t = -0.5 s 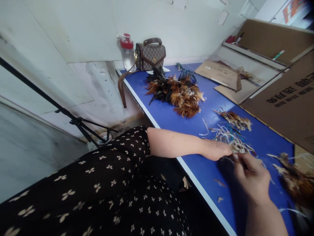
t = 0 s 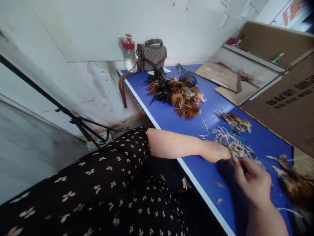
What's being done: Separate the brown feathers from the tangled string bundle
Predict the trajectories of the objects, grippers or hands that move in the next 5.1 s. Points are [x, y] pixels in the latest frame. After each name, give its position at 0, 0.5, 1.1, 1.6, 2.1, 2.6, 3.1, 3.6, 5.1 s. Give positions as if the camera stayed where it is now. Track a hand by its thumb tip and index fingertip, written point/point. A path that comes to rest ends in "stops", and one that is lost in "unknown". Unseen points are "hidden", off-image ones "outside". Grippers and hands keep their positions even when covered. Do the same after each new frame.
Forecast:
small brown feather bunch: [228, 161] [226, 157] [223, 159] [222, 157] [221, 156] [220, 157] [217, 158] [219, 153] [216, 154]
left hand: [223, 159]/[223, 162] [251, 160]/[236, 158] [231, 153]/[243, 163] [239, 152]/[239, 153] [236, 151]/[237, 151] [240, 156]/[238, 151] [240, 160]/[236, 151] [239, 151]/[236, 147] [238, 165]/[229, 158]

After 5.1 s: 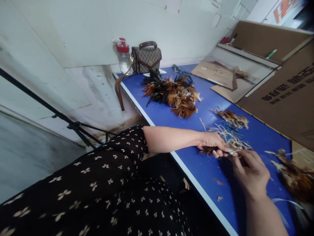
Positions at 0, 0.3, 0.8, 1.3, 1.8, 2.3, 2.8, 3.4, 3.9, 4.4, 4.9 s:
small brown feather bunch: [214, 151] [214, 151] [216, 152] [219, 154] [215, 157] [208, 159] [209, 164] [214, 161] [216, 161] [212, 159] [219, 154]
left hand: [236, 161]/[227, 154] [234, 165]/[225, 157] [238, 153]/[231, 149] [236, 154]/[234, 151] [238, 158]/[233, 154] [226, 162]/[227, 158] [240, 172]/[230, 162] [240, 158]/[228, 150] [238, 157]/[225, 147] [233, 161]/[225, 151] [229, 148]/[225, 150]
right hand: [233, 152]/[233, 155] [232, 154]/[233, 156] [232, 154]/[233, 154] [232, 155]/[232, 155] [229, 156]/[230, 156] [239, 160]/[238, 159] [242, 154]/[237, 152] [232, 155]/[230, 148] [233, 157]/[230, 158] [231, 154]/[228, 152] [232, 152]/[228, 150]

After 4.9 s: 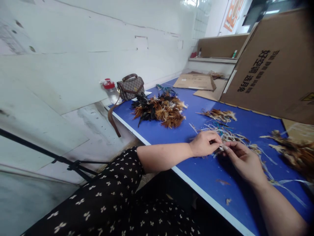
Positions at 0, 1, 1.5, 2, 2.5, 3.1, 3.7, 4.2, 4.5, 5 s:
small brown feather bunch: [215, 152] [209, 155] [208, 158] [211, 162] [206, 159] [217, 168] [221, 167] [212, 165] [216, 164] [215, 164]
left hand: [221, 144]/[219, 146] [221, 145]/[215, 143] [231, 149]/[219, 145] [224, 152]/[215, 147] [222, 153]/[217, 147] [226, 158]/[219, 150] [229, 155]/[218, 148] [230, 151]/[219, 146] [228, 146]/[216, 144] [225, 155]/[216, 147]
right hand: [223, 147]/[222, 146] [226, 149]/[229, 152] [221, 151]/[225, 156] [219, 153]/[224, 157] [222, 153]/[224, 158] [223, 150]/[221, 146] [223, 149]/[220, 149] [227, 147]/[225, 147] [229, 149]/[227, 150] [227, 149]/[225, 147]

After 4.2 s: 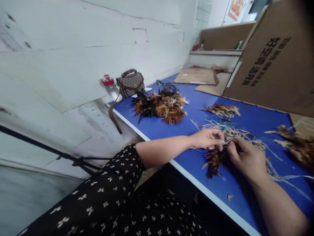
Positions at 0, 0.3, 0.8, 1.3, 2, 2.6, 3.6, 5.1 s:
small brown feather bunch: [213, 161] [218, 160] [217, 160] [210, 152] [210, 152] [217, 157] [214, 157] [213, 151]
left hand: [233, 147]/[222, 142] [230, 142]/[219, 140] [228, 152]/[218, 143] [224, 143]/[219, 143] [228, 143]/[222, 144] [227, 149]/[221, 148] [236, 148]/[225, 147] [233, 143]/[222, 141]
right hand: [229, 143]/[228, 143] [232, 145]/[230, 146] [230, 145]/[228, 143] [227, 143]/[225, 142] [226, 144]/[228, 145] [235, 143]/[238, 145] [232, 142]/[233, 141] [232, 142]/[232, 142]

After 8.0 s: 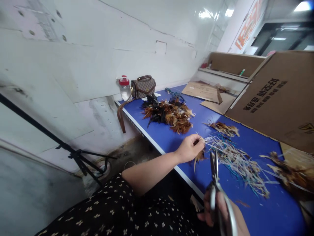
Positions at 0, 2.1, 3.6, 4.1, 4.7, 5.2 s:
large silver scissors: [217, 188] outside outside outside hidden hidden
left hand: [210, 142]/[202, 144] [171, 200]/[174, 204] [168, 193]/[166, 199] [170, 204]/[169, 207] [204, 160]/[205, 158] [218, 132]/[219, 135]

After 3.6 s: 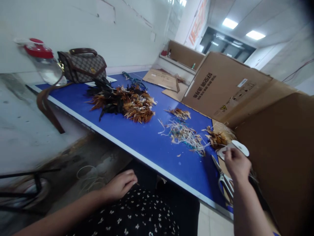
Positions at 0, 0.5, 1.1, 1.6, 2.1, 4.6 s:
small brown feather bunch: hidden hidden hidden [173, 113] [180, 117] [172, 126]
left hand: [134, 181]/[133, 187] [136, 189]/[135, 193] [165, 141]/[166, 140] [175, 116]/[176, 118] [178, 117]/[182, 113] [175, 120]/[175, 122]

